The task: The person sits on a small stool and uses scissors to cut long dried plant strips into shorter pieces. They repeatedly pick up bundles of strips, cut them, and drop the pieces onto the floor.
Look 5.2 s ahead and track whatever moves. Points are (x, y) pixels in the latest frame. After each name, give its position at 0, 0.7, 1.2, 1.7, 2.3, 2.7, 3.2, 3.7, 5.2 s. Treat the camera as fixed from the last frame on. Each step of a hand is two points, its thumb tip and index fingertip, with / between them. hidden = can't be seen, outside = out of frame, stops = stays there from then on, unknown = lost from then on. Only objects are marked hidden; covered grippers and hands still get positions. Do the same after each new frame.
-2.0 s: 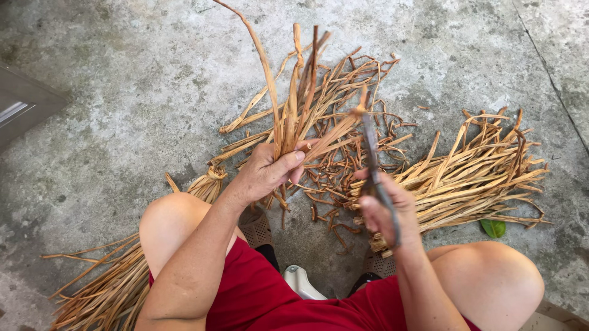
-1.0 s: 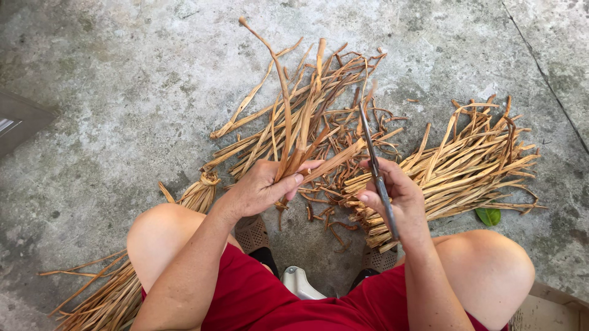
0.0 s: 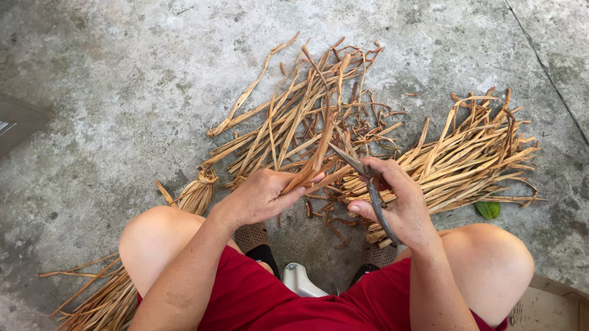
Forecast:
metal scissors: (368, 179) (419, 152) (351, 177) (353, 169) (348, 168) (347, 160) (379, 151) (370, 146) (330, 146)
bunch of dried plant strips: (315, 164) (259, 144) (248, 146) (216, 139) (215, 157) (237, 183) (245, 180) (236, 144) (237, 122)
left hand: (304, 192)/(322, 174) (271, 161)/(289, 148) (268, 157)/(281, 145) (234, 147)/(253, 130) (228, 176)/(253, 163) (239, 218)/(265, 178) (243, 220)/(271, 205) (240, 156)/(263, 142) (246, 113)/(264, 107)
right hand: (350, 207)/(365, 162) (393, 177)/(395, 156) (332, 197)/(349, 164) (346, 191)/(336, 178) (349, 170)/(332, 168) (344, 173)/(330, 157) (372, 170)/(360, 150) (365, 155)/(357, 149) (302, 183)/(316, 152)

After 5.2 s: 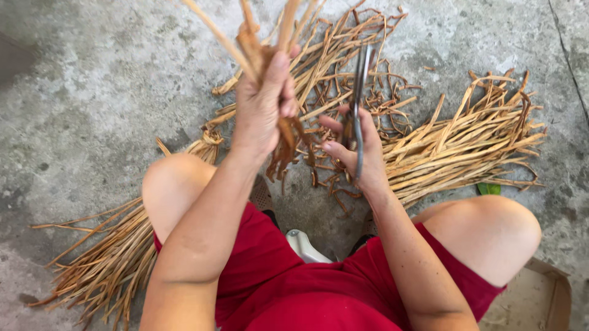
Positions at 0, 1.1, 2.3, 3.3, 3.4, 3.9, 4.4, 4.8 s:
metal scissors: (357, 109) hidden hidden (545, 124) (553, 123) (557, 114) (559, 120) (556, 113)
bunch of dried plant strips: (267, 69) (464, 150) (456, 152) hidden hidden hidden hidden hidden
bunch of long dried plant strips: hidden hidden (298, 88) (284, 74) (275, 84) (270, 48) (302, 73) (285, 72)
left hand: (279, 58)/(296, 55) (446, 169)/(440, 147) (361, 133)/(353, 120) (287, 96)/(277, 91) (278, 109)/(264, 100) (276, 61)/(274, 52) (308, 95)/(301, 91) (285, 90)/(274, 87)

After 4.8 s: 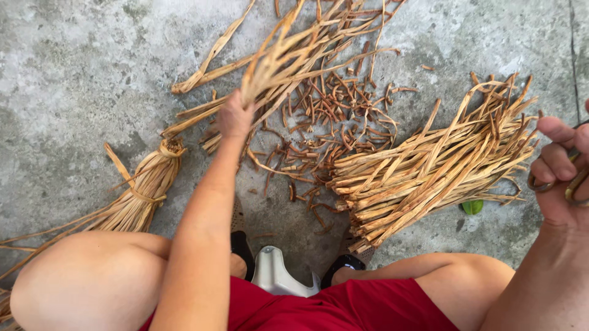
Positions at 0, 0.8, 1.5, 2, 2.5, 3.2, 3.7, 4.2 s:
metal scissors: (571, 177) outside (398, 175) (483, 215) (376, 210) (359, 185) (314, 210) (438, 164)
bunch of long dried plant strips: (258, 78) (229, 42) (339, 152) (305, 163) (313, 165) (199, 100) (183, 114) (148, 148)
left hand: (259, 96)/(245, 92) (240, 22)/(247, 24) (344, 110)/(355, 115) (306, 120)/(322, 121) (327, 124)/(339, 134) outside outside (122, 26)/(159, 9)
right hand: (584, 141)/(585, 134) (545, 113)/(563, 93) (350, 205)/(429, 167) (396, 259)/(466, 174) (321, 208)/(363, 190) (333, 214)/(343, 197) (313, 231)/(312, 216) (409, 182)/(419, 143)

